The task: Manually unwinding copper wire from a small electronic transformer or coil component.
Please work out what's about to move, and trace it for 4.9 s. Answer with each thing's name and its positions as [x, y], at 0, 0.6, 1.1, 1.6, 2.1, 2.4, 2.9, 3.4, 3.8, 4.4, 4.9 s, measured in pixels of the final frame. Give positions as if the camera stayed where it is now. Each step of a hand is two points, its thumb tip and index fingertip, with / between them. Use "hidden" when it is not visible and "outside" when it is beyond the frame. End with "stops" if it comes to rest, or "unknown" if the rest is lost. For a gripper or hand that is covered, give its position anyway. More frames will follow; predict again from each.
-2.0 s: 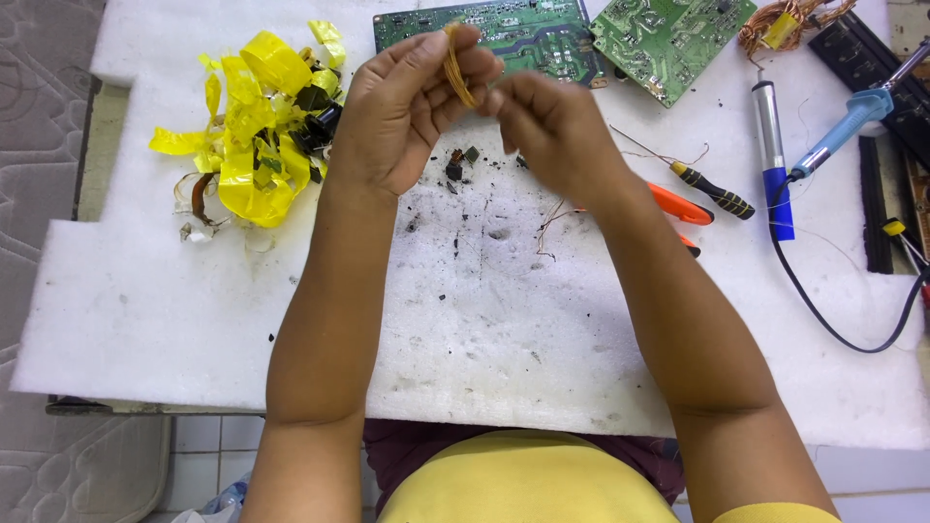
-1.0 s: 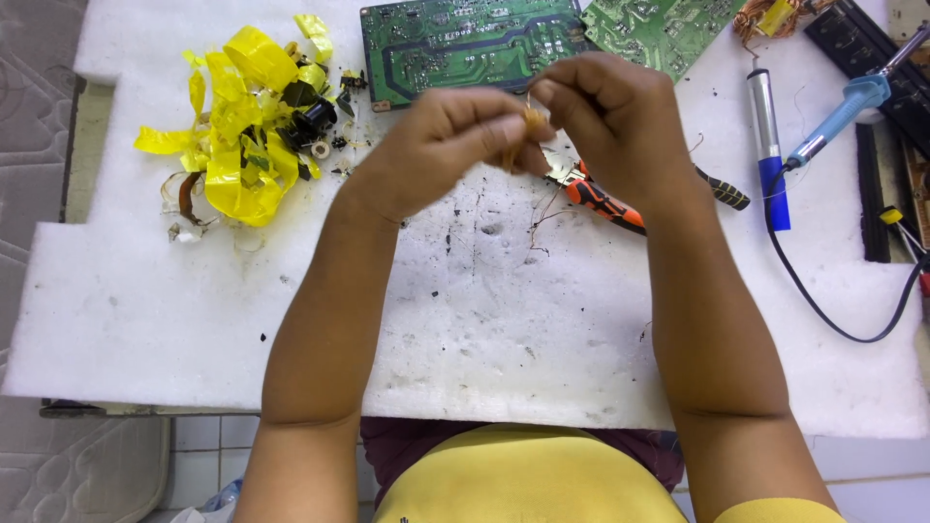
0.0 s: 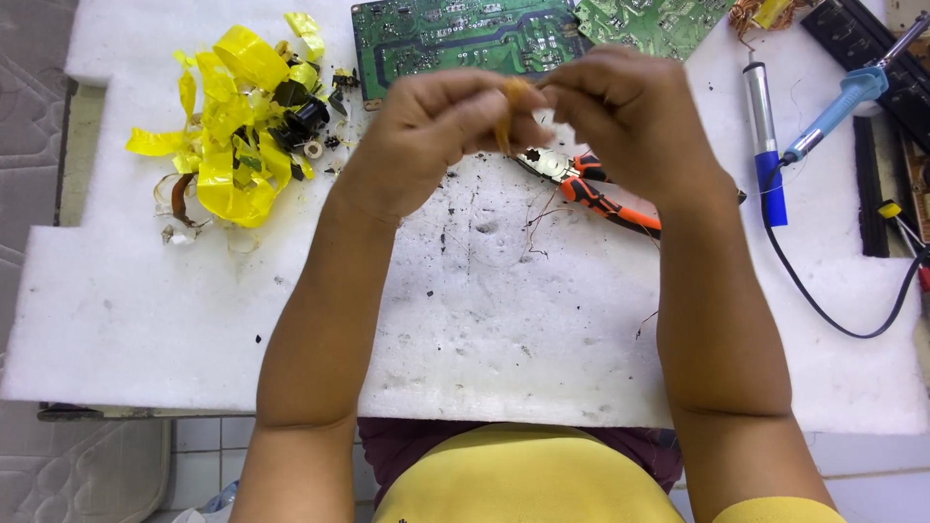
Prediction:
coil of copper wire: [507, 113] [516, 120] [504, 133] [496, 123] [469, 110] [484, 127] [541, 169] [541, 171] [550, 157] [543, 162] [557, 150]
long copper wire strand: [645, 323] [645, 323] [645, 323] [645, 323] [645, 323] [644, 275] [624, 266] [597, 253] [620, 250] [613, 249] [690, 268]
left hand: [500, 106]/[532, 97] [520, 113]/[546, 110] [507, 128]/[531, 117] [503, 96]/[522, 96] [473, 63]/[495, 88] [498, 77]/[514, 115] [561, 121]/[568, 172] [561, 141]/[573, 162] [560, 122]/[581, 132] [566, 133]/[576, 139] [564, 123]/[578, 130]
right hand: [541, 100]/[539, 97] [542, 85]/[532, 86] [529, 112]/[512, 90] [513, 92]/[505, 78] [564, 209]/[559, 191] [560, 197]/[556, 190] [585, 151]/[579, 140] [577, 156]/[568, 140] [566, 152]/[553, 134] [572, 156]/[552, 137] [574, 138]/[557, 131]

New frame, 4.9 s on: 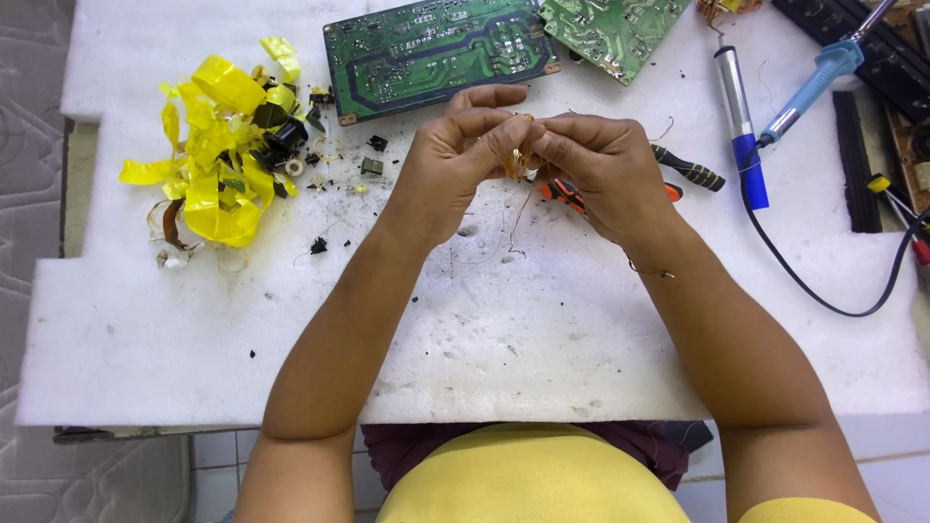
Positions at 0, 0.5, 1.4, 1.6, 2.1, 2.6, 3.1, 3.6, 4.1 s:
coil of copper wire: [516, 154] [496, 137] [495, 116] [518, 164] [527, 177] [503, 132] [492, 118] [515, 125] [518, 129]
long copper wire strand: [631, 261] [573, 242] [536, 169] [526, 147] hidden hidden hidden hidden hidden
left hand: [518, 128]/[535, 133] [486, 101]/[512, 99] [507, 116]/[514, 106] [530, 139]/[546, 143] [533, 162]/[554, 156] [493, 108]/[520, 91] [482, 99]/[504, 80] [516, 117]/[530, 96] [515, 114]/[531, 93]
right hand: [536, 141]/[521, 135] [521, 157]/[511, 135] [533, 189]/[521, 166] [566, 140]/[567, 124] [558, 130]/[546, 113] [521, 166]/[506, 144] [509, 175]/[504, 139] [508, 169]/[527, 170] [519, 156]/[545, 144]

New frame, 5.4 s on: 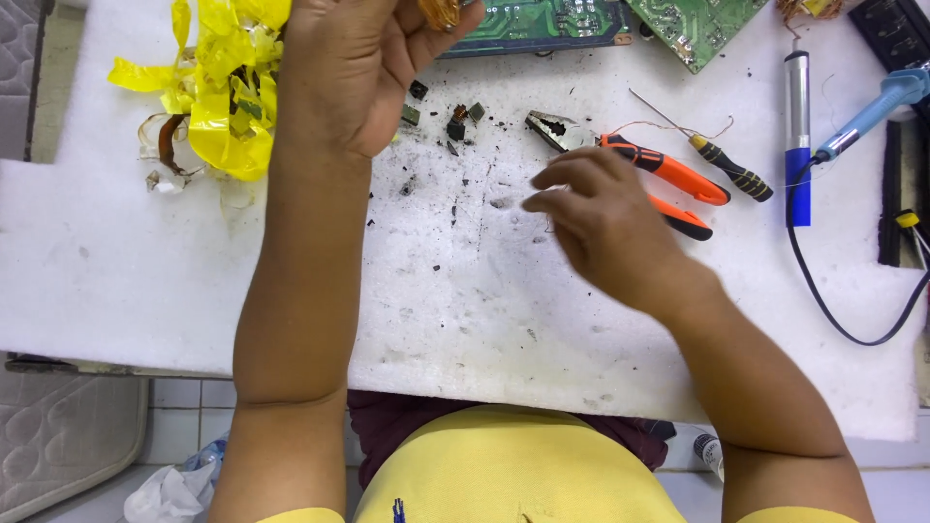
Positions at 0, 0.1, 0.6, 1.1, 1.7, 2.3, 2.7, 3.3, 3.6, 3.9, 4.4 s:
coil of copper wire: [440, 12] [453, 14] [474, 16] [589, 122] [589, 116] [599, 115] [614, 123] [632, 121] [627, 121] [633, 143] [631, 162]
short copper wire strand: [541, 235] [541, 235] [565, 197] [670, 140] [631, 149] hidden hidden hidden hidden hidden hidden
left hand: outside outside outside [605, 86]/[623, 91] [596, 71]/[621, 81] [605, 69]/[632, 80] [637, 101]/[649, 113] [641, 124]/[643, 132] [634, 118]/[616, 145] [637, 110]/[626, 151] [650, 115]/[655, 176]
right hand: [545, 213]/[526, 208] [564, 209]/[547, 214] [537, 236]/[535, 230] [657, 130]/[646, 126] [622, 149]/[614, 141] [617, 151]/[617, 133] [616, 151]/[643, 130] [635, 149]/[651, 145] [628, 159]/[645, 143] [665, 136]/[664, 122] [672, 124]/[667, 115]

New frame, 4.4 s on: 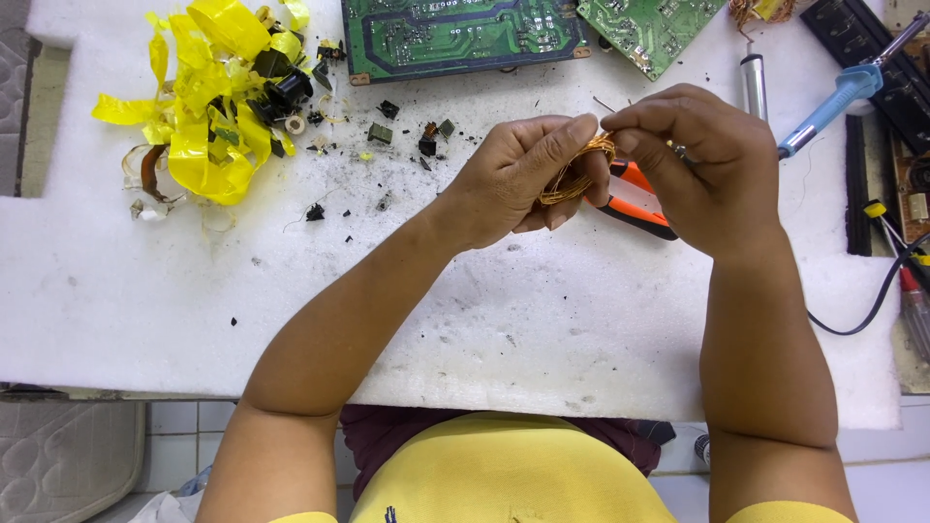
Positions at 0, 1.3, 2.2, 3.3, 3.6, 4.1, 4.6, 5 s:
coil of copper wire: [575, 169] [492, 81] [496, 85] [573, 174] [578, 173] [553, 118] [541, 81] [548, 87]
left hand: [585, 124]/[601, 180] [468, 25]/[487, 83] [449, 30]/[483, 95] [589, 131]/[585, 183] [585, 137]/[589, 185] [556, 97]/[564, 139] [543, 81]/[563, 94] [565, 97]/[564, 95]
right hand: [619, 130]/[614, 122] [595, 125]/[586, 102] [516, 183]/[511, 138] [618, 129]/[618, 120] [617, 127]/[605, 108] [587, 116]/[583, 104] [523, 166]/[508, 137] [538, 169]/[543, 141]

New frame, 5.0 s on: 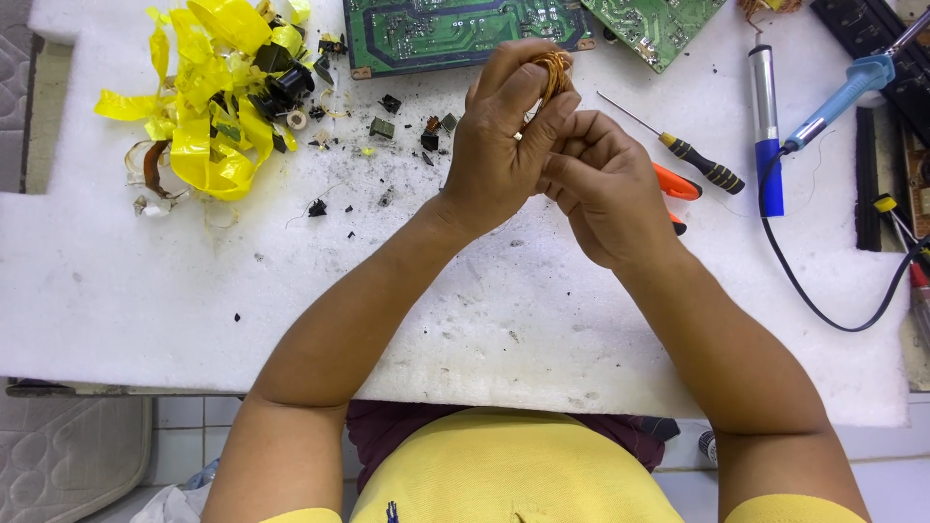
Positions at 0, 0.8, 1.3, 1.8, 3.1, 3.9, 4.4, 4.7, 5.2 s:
coil of copper wire: [549, 81] [567, 99] [511, 93] hidden [530, 117] [483, 57] outside [509, 67] [469, 59]
left hand: [566, 91]/[565, 90] [577, 110]/[561, 141] [512, 93]/[505, 141] outside/[407, 55] [547, 112]/[526, 156] [477, 26]/[514, 36] outside/[483, 23] [514, 67]/[536, 100] [472, 36]/[488, 83]
right hand: [539, 165]/[545, 137] [563, 147]/[602, 79] [523, 152]/[526, 7] [325, 210]/[309, 197] [563, 100]/[559, 33] [535, 61]/[530, 52] [465, 161]/[441, 135] [544, 81]/[540, 74] [538, 72]/[532, 66]

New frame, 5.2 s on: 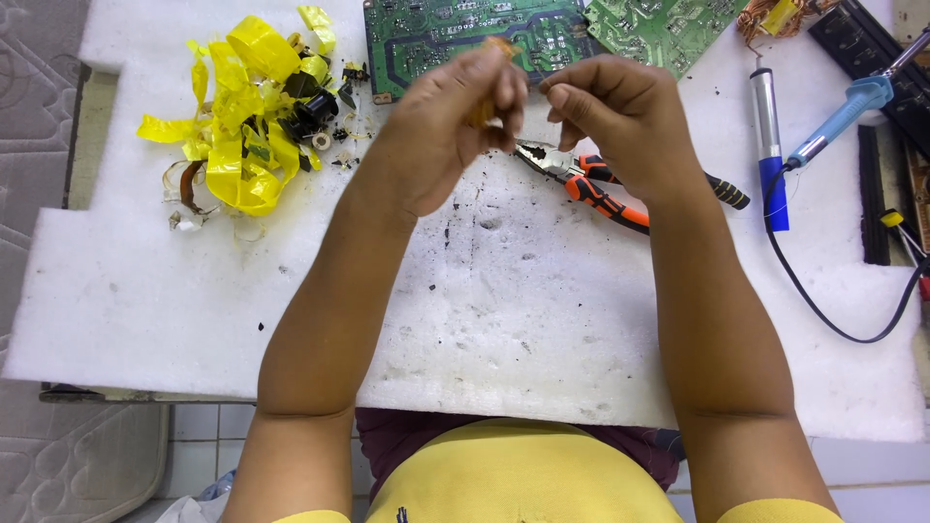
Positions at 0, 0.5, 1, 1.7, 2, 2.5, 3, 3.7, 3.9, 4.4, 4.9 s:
coil of copper wire: [488, 84] [421, 48] [458, 61] [516, 77] [518, 81] [539, 112] [497, 37] [552, 135] [548, 144] [460, 49] [455, 27]
left hand: [491, 64]/[505, 106] [415, 14]/[446, 38] [452, 29]/[483, 53] [526, 88]/[540, 87] [520, 87]/[526, 127] [534, 106]/[528, 157] [502, 54]/[542, 56] [555, 131]/[540, 182] [552, 118]/[544, 179] [454, 31]/[476, 63] [473, 55]/[492, 69]
right hand: [550, 95]/[544, 89] [459, 223]/[444, 215] [615, 141]/[652, 168] [526, 122]/[560, 21] [537, 136]/[544, 75] [560, 81]/[556, 77] [492, 173]/[480, 163] [620, 78]/[619, 89] [601, 68]/[593, 78] [529, 94]/[521, 99] [511, 168]/[491, 154]

